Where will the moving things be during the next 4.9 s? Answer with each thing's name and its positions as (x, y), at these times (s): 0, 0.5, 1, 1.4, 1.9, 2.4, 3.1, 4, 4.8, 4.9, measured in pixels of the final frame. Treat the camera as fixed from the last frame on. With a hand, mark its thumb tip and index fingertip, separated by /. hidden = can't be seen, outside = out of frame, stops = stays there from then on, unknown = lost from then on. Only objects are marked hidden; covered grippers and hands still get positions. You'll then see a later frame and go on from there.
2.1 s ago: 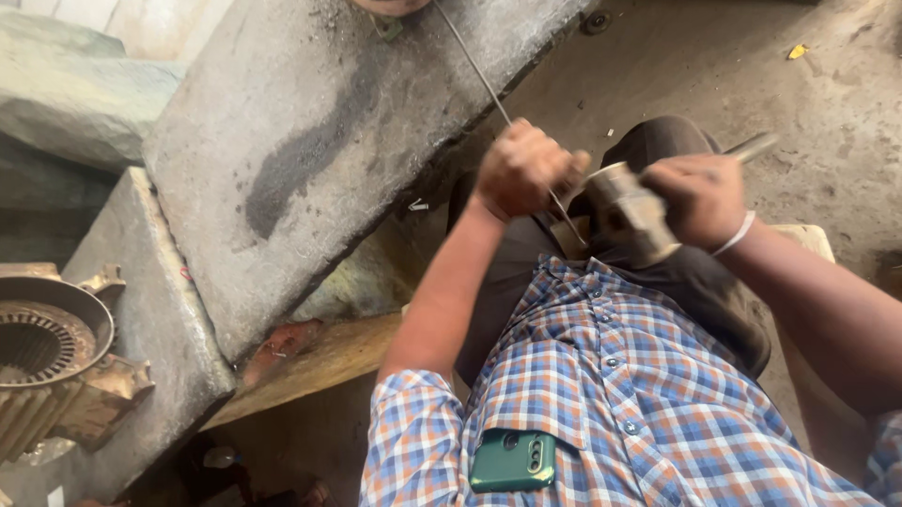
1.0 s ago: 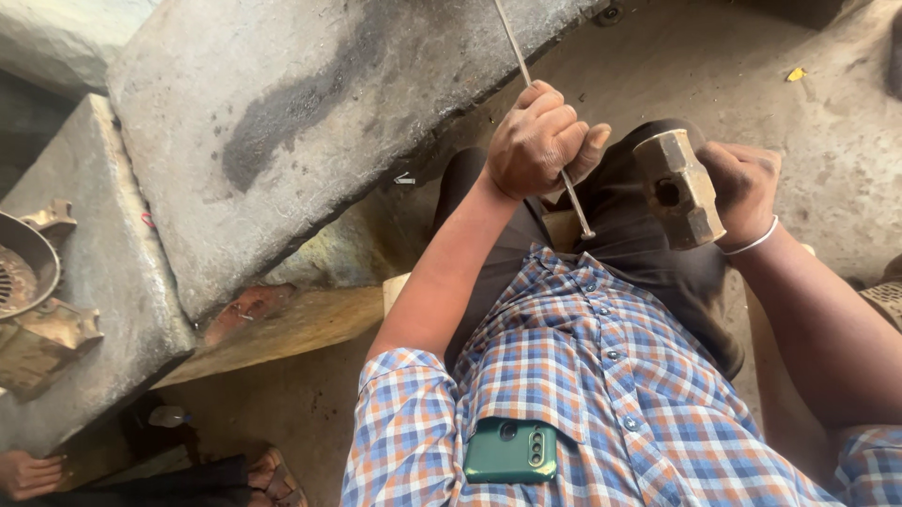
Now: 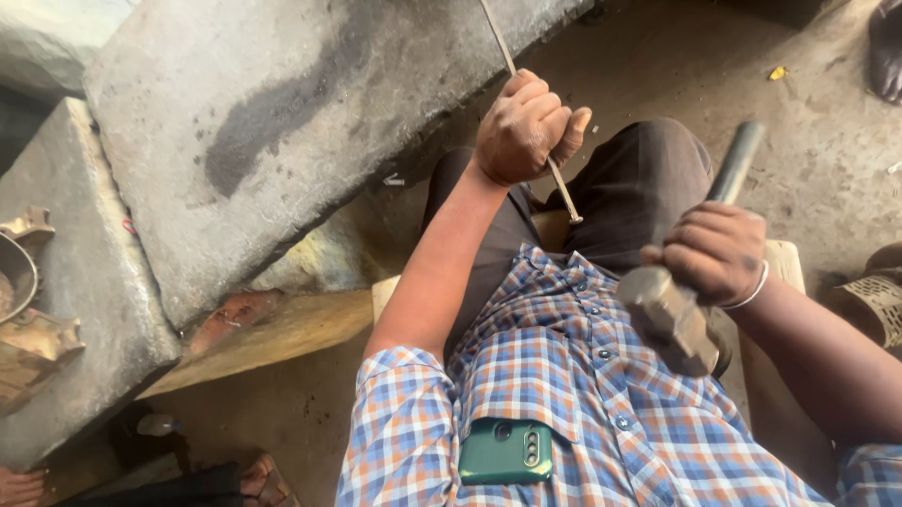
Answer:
short sledgehammer with dark handle: (674, 315) (603, 243) (624, 255) (620, 252) (597, 247) (648, 278) (618, 225) (677, 212) (656, 220) (653, 221)
long thin flat metal rod: (513, 70) (506, 48) (499, 39) (496, 32) (502, 27) (515, 50) (508, 37) (529, 86) (509, 74) (502, 72)
left hand: (586, 100)/(551, 134) (579, 81)/(551, 114) (565, 59)/(545, 97) (562, 51)/(540, 94) (573, 47)/(549, 84) (580, 58)/(552, 100) (579, 60)/(552, 94) (605, 127)/(568, 150) (579, 112)/(540, 145) (573, 113)/(534, 145)
right hand: (634, 238)/(658, 240) (611, 221)/(635, 231) (610, 199)/(632, 208) (616, 211)/(631, 208) (599, 216)/(620, 220) (625, 215)/(654, 221) (621, 196)/(646, 203) (664, 192)/(689, 185) (649, 197)/(672, 193) (648, 198)/(669, 193)

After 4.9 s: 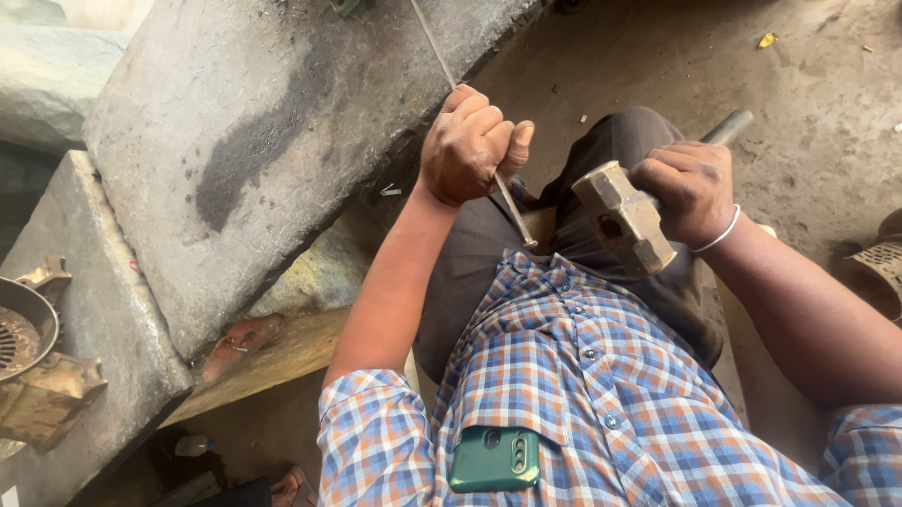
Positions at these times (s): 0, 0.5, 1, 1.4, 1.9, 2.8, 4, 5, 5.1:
short sledgehammer with dark handle: (630, 215) (625, 223) (619, 287) (585, 210) (615, 225) (574, 212) (552, 213) (604, 238) (604, 226)
long thin flat metal rod: (454, 86) (460, 65) (451, 49) (448, 65) (456, 53) (441, 34) (436, 32) (447, 26) (447, 23)
left hand: (530, 118)/(497, 153) (535, 89)/(505, 129) (528, 67)/(498, 103) (520, 89)/(492, 118) (532, 71)/(504, 110) (510, 50)/(486, 85) (506, 48)/(481, 81) (519, 36)/(497, 73) (519, 34)/(496, 70)
right hand: (623, 192)/(643, 186) (621, 200)/(636, 192) (590, 219)/(616, 222) (607, 204)/(616, 201) (609, 206)/(615, 194) (579, 190)/(604, 193) (564, 199)/(589, 205) (582, 198)/(597, 189) (584, 192)/(597, 185)

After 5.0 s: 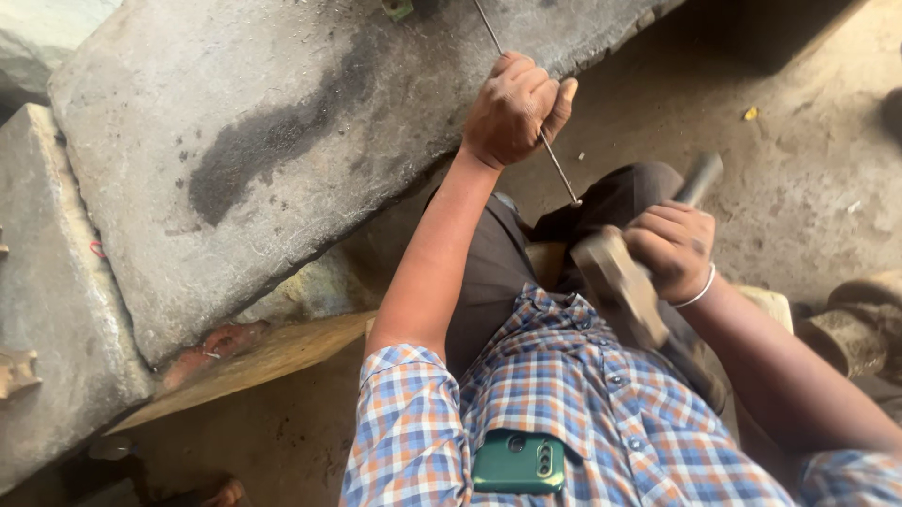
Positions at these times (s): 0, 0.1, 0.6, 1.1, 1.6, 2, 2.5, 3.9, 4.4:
short sledgehammer with dark handle: (626, 284) (626, 273) (601, 256) (680, 303) (677, 302) (691, 296) (686, 295) (650, 288) (619, 253)
long thin flat metal rod: (503, 55) (503, 52) (504, 58) (557, 119) (547, 113) (540, 110) (511, 74) (511, 62) (516, 51)
left hand: (574, 79)/(542, 109) (574, 77)/(542, 106) (572, 84)/(541, 117) (648, 172)/(597, 192) (634, 153)/(583, 180) (630, 148)/(586, 173) (591, 105)/(569, 141) (582, 86)/(551, 117) (588, 73)/(562, 105)
right hand: (607, 243)/(625, 237) (609, 237)/(624, 232) (603, 238)/(613, 227) (640, 238)/(665, 251) (641, 234)/(667, 250) (651, 231)/(677, 243) (649, 228)/(673, 240) (621, 226)/(643, 231) (616, 238)/(628, 230)

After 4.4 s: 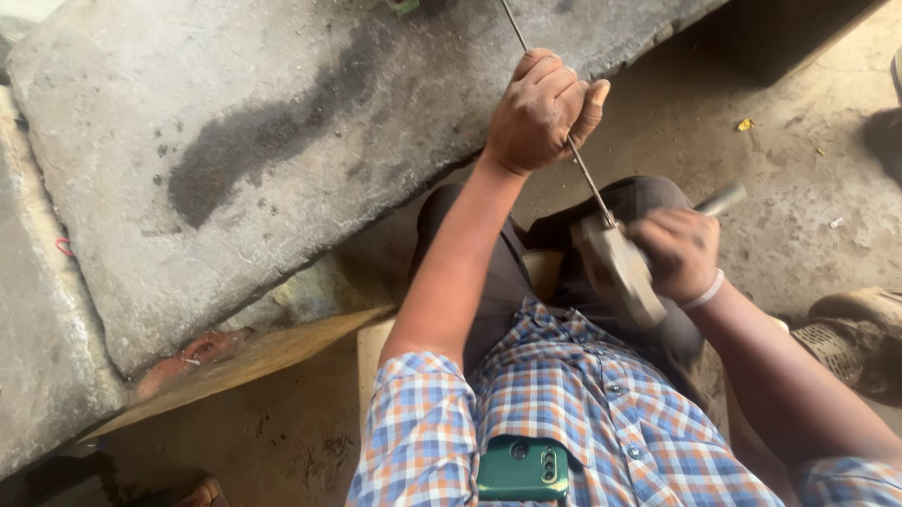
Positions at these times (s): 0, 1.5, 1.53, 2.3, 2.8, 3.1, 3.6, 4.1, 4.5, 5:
short sledgehammer with dark handle: (623, 269) (701, 273) (701, 271) (716, 317) (672, 307) (687, 328) (713, 311) (660, 238) (666, 297) (642, 238)
long thin flat metal rod: (528, 55) (568, 125) (565, 122) (555, 85) (559, 83) (555, 81) (540, 68) (535, 58) (534, 46) (535, 33)
left hand: (604, 84)/(573, 114) (659, 175)/(608, 198) (657, 170)/(605, 194) (634, 121)/(588, 154) (640, 117)/(603, 146) (635, 117)/(603, 143) (617, 93)/(590, 120) (612, 81)/(588, 109) (608, 64)/(592, 86) (610, 49)/(597, 72)
right hand: (620, 254)/(633, 246) (672, 223)/(697, 228) (672, 222)/(699, 227) (676, 245)/(697, 252) (668, 273)/(683, 274) (672, 271)/(692, 278) (669, 250)/(689, 254) (660, 235)/(683, 231) (651, 237)/(670, 246) (651, 228)/(673, 222)

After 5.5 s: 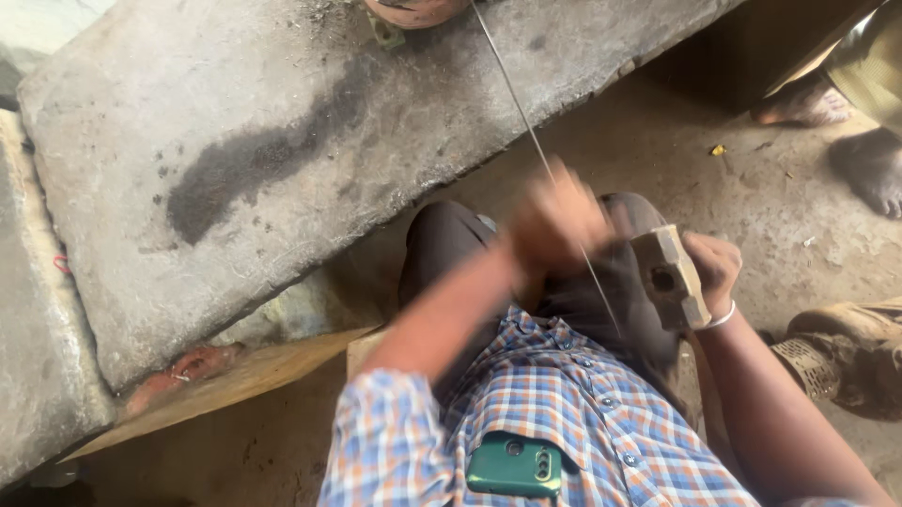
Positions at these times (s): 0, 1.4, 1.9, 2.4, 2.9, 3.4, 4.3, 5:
short sledgehammer with dark handle: (672, 277) (682, 228) (712, 295) (724, 351) (668, 268) (695, 341) (732, 290) (697, 209)
long thin flat metal rod: (541, 155) (546, 138) (560, 113) (565, 108) (571, 97) (566, 104) (550, 94) (378, 187)
left hand: (612, 191)/(573, 209) (632, 197)/(581, 206) (658, 152)/(612, 167) (656, 132)/(613, 156) (661, 116)/(616, 140) (659, 123)/(617, 146) (631, 125)/(599, 149) (469, 219)/(449, 188)
right hand: (653, 264)/(667, 251) (650, 223)/(662, 233) (670, 259)/(677, 258) (686, 269)/(697, 277) (664, 253)/(692, 254) (668, 282)/(681, 279) (695, 237)/(703, 252) (669, 219)/(686, 222)

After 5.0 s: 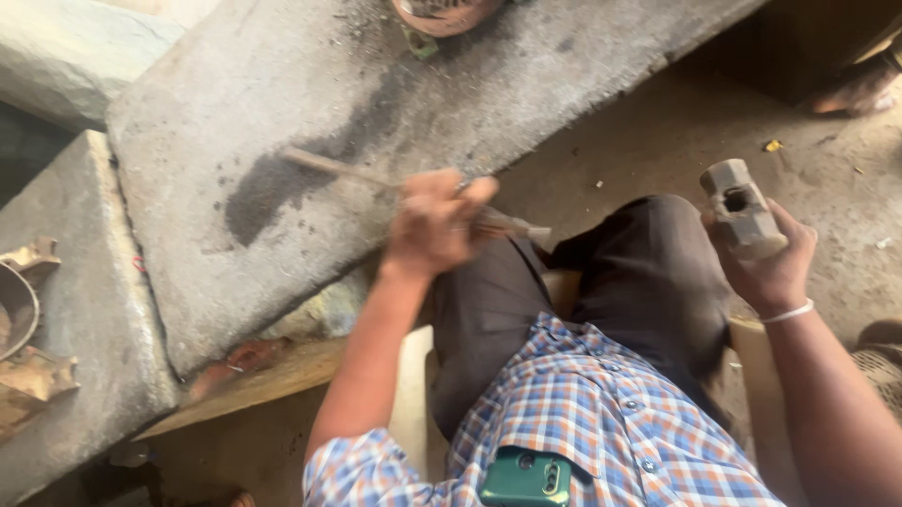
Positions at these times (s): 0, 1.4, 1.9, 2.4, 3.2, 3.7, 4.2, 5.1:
short sledgehammer with dark handle: (741, 208) outside stops
long thin flat metal rod: (409, 190) (278, 222) stops
green finned motor stator housing: (444, 11) outside (403, 11) (270, 45) outside outside outside (456, 4)
left hand: (500, 221)/(480, 191) outside outside (278, 218)/(288, 159) outside outside outside outside
right hand: (711, 219)/(731, 222) outside outside (364, 118)/(353, 51) outside (606, 245)/(607, 228) (567, 274)/(563, 257) (585, 276)/(581, 256)

